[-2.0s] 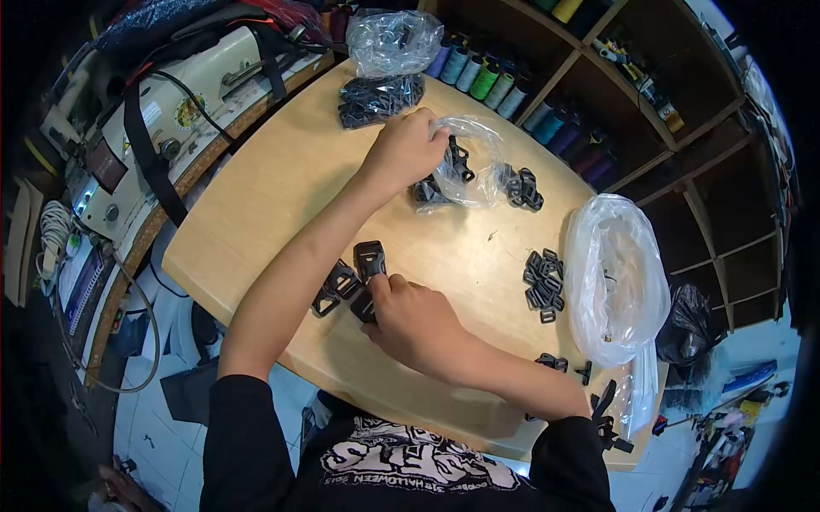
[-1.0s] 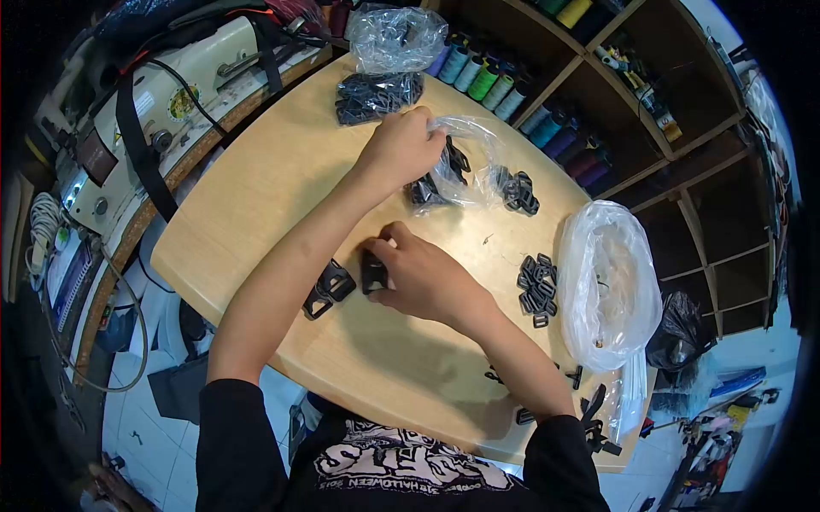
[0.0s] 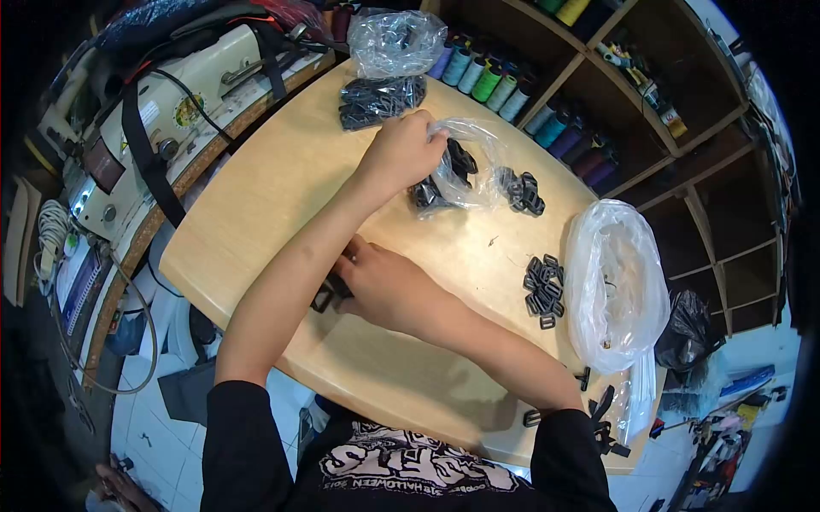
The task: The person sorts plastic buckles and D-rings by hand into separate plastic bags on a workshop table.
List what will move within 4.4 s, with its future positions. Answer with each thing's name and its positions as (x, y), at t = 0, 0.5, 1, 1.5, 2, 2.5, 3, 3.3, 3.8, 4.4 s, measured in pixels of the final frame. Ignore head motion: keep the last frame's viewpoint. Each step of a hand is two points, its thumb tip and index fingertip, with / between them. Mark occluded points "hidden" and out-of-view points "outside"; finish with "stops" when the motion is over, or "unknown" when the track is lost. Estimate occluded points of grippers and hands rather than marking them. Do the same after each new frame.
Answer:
black plastic buckle socket: (322, 298) (322, 298) (310, 301) (510, 186) hidden hidden hidden hidden hidden hidden
clear bag of buckles with rolled rim: (457, 168) (454, 166) (455, 168) (450, 169) (451, 167) (472, 130) (485, 134) stops
black pronged buckle: (505, 373) (505, 373) (505, 373) (505, 373) (505, 373) (505, 373) (505, 373) (508, 374) (498, 344) (504, 337)
stack of flat plastic bags: (639, 394) (639, 394) (639, 394) (639, 394) (639, 394) (639, 394) (639, 394) (639, 394) (639, 394) (649, 374)
left hand: (444, 131)/(431, 126) (449, 133)/(435, 128) (445, 135)/(433, 136) (442, 136)/(432, 135) (444, 128)/(435, 135) (462, 78)/(450, 82) (502, 112)/(496, 84) (521, 366)/(529, 347) (503, 350)/(513, 338) (510, 340)/(519, 329)
right hand: (345, 305)/(335, 256) (477, 183)/(493, 148) (311, 314)/(323, 282) (480, 193)/(498, 188) (496, 181)/(499, 178) (539, 121)/(537, 121) (628, 238)/(624, 231) (661, 321)/(660, 313) (653, 415)/(654, 410) (644, 401)/(655, 397)

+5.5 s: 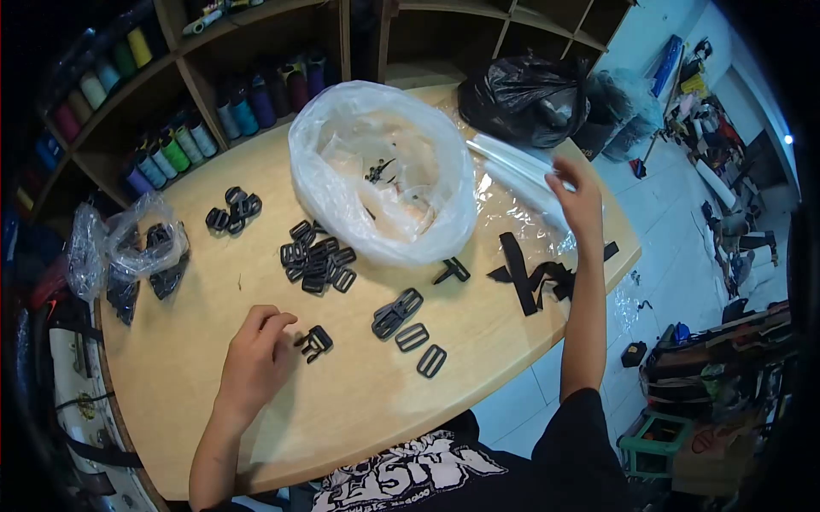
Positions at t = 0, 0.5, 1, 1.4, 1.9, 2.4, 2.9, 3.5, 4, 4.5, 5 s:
large white plastic bag: (382, 173) (384, 171) (400, 168) (400, 144) (405, 165) (406, 165) (395, 177) (387, 176) (313, 71) (69, 278) (182, 188)
black plastic bag of parts: (524, 101) (517, 100) (527, 91) (572, 76) (623, 157) (637, 226) (639, 259) (637, 275) (632, 223) (441, 120) (419, 166)
stack of flat plastic bags: (525, 177) (560, 164) stops
left hand: (287, 338)/(292, 323) (319, 177)/(298, 149) (339, 152)/(337, 126) (352, 116)/(337, 104) (444, 214)/(440, 143) (392, 178)/(420, 140) (353, 215)/(442, 158) (363, 193)/(390, 191) (303, 55)/(316, 26) (57, 229)/(56, 162) (190, 117)/(203, 70)
right hand: (548, 175)/(555, 161) (548, 80)/(564, 70) (572, 28)/(573, 19) (626, 8)/outside (697, 75)/(697, 55) (727, 173)/(733, 135) (731, 211)/(740, 180) (731, 226)/(740, 185) (730, 130)/(730, 76) outside (388, 16)/outside

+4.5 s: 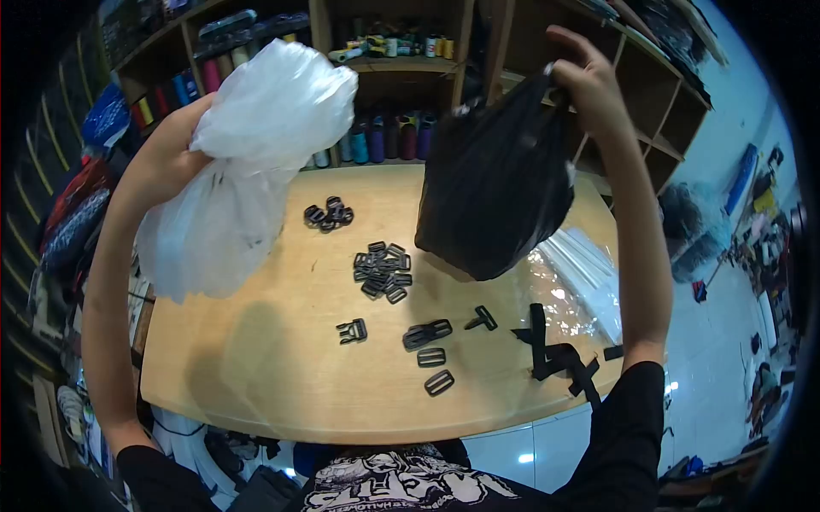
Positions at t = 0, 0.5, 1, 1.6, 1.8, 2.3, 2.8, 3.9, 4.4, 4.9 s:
large white plastic bag: (246, 166) (322, 168) (460, 160) (689, 217) (694, 266) (653, 277) hidden hidden hidden hidden
black plastic bag of parts: (495, 186) (467, 207) (467, 207) (504, 207) (495, 207) (492, 204) (497, 202) (479, 197) (469, 204) (465, 207)
left hand: (234, 142)/(249, 105) (342, 130)/(356, 105) (431, 155)/(439, 144) (507, 162)/(513, 138) (468, 187)/(477, 160) (462, 172)/(465, 154) (481, 176)/(480, 152) (430, 270)/(458, 259) (394, 278)/(423, 263) (354, 341)/(355, 310)
right hand: (551, 64)/(546, 29) (466, 110)/(498, 40) (490, 164)/(497, 131) (709, 233)/(715, 222) (701, 273)/(709, 278) (673, 295)/(684, 297) (666, 245)/(670, 237) (500, 189)/(494, 176) (486, 224)/(477, 202) (488, 227)/(474, 212)

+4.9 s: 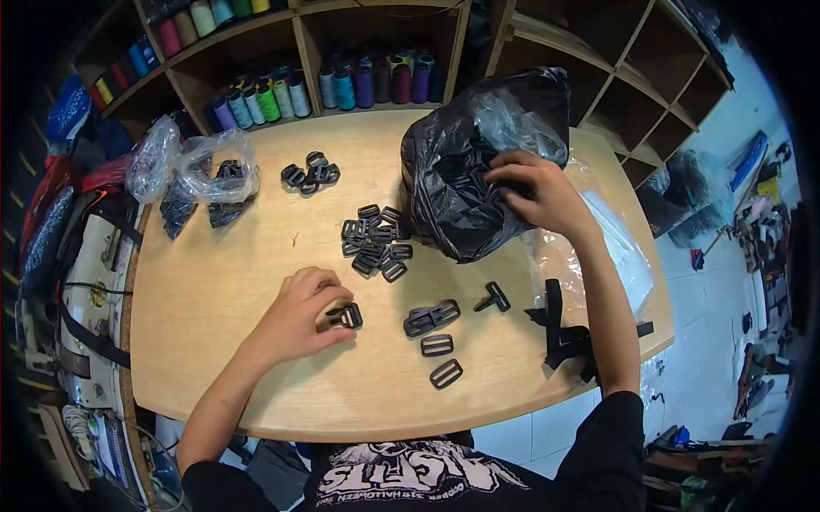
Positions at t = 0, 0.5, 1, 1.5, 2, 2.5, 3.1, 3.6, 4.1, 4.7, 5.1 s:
clear bag of buckles with rolled rim: (220, 175) (220, 175) (220, 175) (220, 175) (220, 175) (220, 175) (220, 175) (217, 170) (232, 222) (245, 232) (232, 215)
black pronged buckle: (343, 317) (340, 306) stops
black plastic D-ring: hidden hidden hidden hidden (525, 173) (495, 175) (430, 240) (384, 267) (360, 263) (364, 252) (398, 230)
left hand: (348, 333)/(347, 296) (341, 324)/(339, 291) (341, 315)/(340, 281) (343, 316)/(342, 280) (344, 316)/(342, 278) (339, 312)/(338, 278) (334, 308)/(336, 284) (217, 206)/(210, 180) (216, 273)/(222, 259) (232, 285)/(233, 266) (232, 261)/(236, 238)
right hand: (507, 194)/(491, 176) (508, 185)/(515, 176) (516, 175)/(521, 168) (471, 200)/(483, 188) (534, 165)/(528, 167) (496, 205)/(506, 181) (428, 277)/(426, 220) (391, 295)/(373, 247) (376, 288)/(351, 244) (368, 281)/(360, 230) (401, 259)/(399, 204)

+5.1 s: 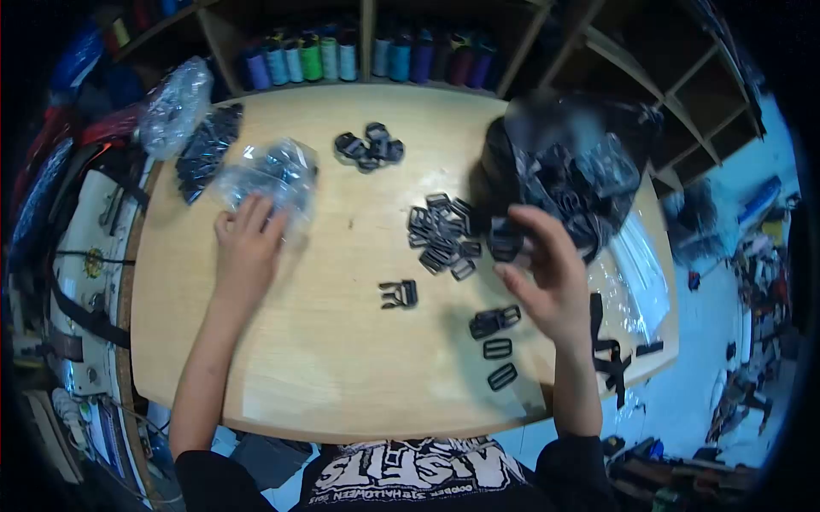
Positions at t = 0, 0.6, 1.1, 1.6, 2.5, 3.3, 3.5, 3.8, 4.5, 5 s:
clear bag of buckles with rolled rim: (270, 182) (263, 163) (259, 162) (264, 161) (248, 133) (247, 141) stops
black plastic D-ring: (506, 239) (565, 313) (400, 162) (359, 143) hidden hidden hidden hidden hidden hidden
bunch of black D-rings: (368, 147) (368, 147) (368, 147) (345, 143) (316, 227) (327, 222) stops
empty clear plastic bag: (613, 281) (613, 281) (613, 281) (613, 281) (613, 281) (613, 281) (613, 281) (614, 272) (650, 267) (703, 238)
stack of flat plastic bags: (639, 266) (639, 266) (639, 266) (639, 266) (639, 266) (639, 266) (639, 266) (639, 266) (651, 282) (638, 305)
left hand: (271, 238)/(281, 212) (272, 215)/(279, 191) (269, 211)/(271, 187) (270, 213)/(271, 185) (266, 188)/(273, 141) (439, 263)/(470, 251) (442, 278)/(473, 264) (424, 333)/(451, 323) (438, 333)/(472, 321) (492, 324)/(523, 320)
right hand: (502, 269)/(514, 212) (554, 340)/(571, 294) (404, 187)/(409, 145) (337, 159)/(358, 114) (332, 250)/(338, 191) (636, 297)/(650, 283) (636, 298)/(649, 286) (621, 303)/(624, 297) (677, 267)/(670, 264) (719, 243)/(711, 242)

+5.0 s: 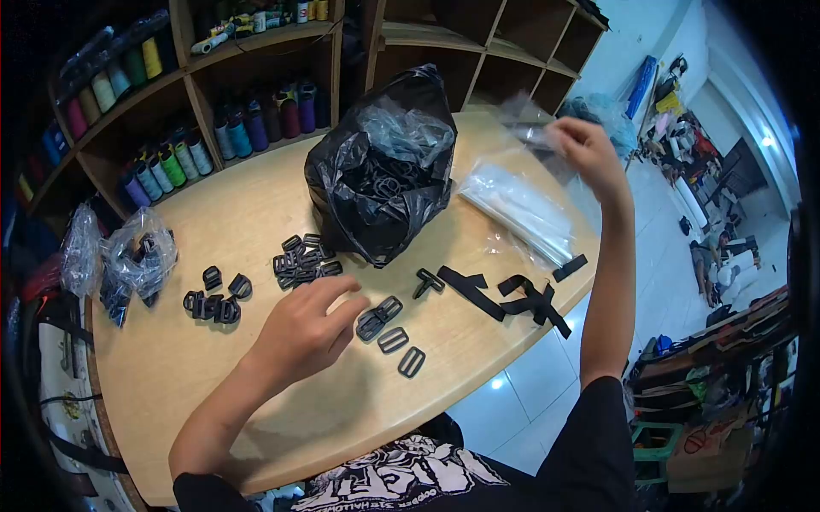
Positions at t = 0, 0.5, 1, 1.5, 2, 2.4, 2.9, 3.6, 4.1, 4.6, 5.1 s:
empty clear plastic bag: (538, 141) (530, 117) (516, 46) (175, 48) (45, 262) (102, 417) (83, 423) (154, 467) (151, 416) (171, 407) (145, 431)
left hand: (343, 317)/(361, 302) (430, 200)/(420, 157) (564, 247)/(475, 76) (110, 179)/(102, 155) (98, 423)/(89, 415) (99, 489)/(91, 475) unknown
right hand: (549, 132)/(543, 137) (531, 58)/(525, 71) outside unknown

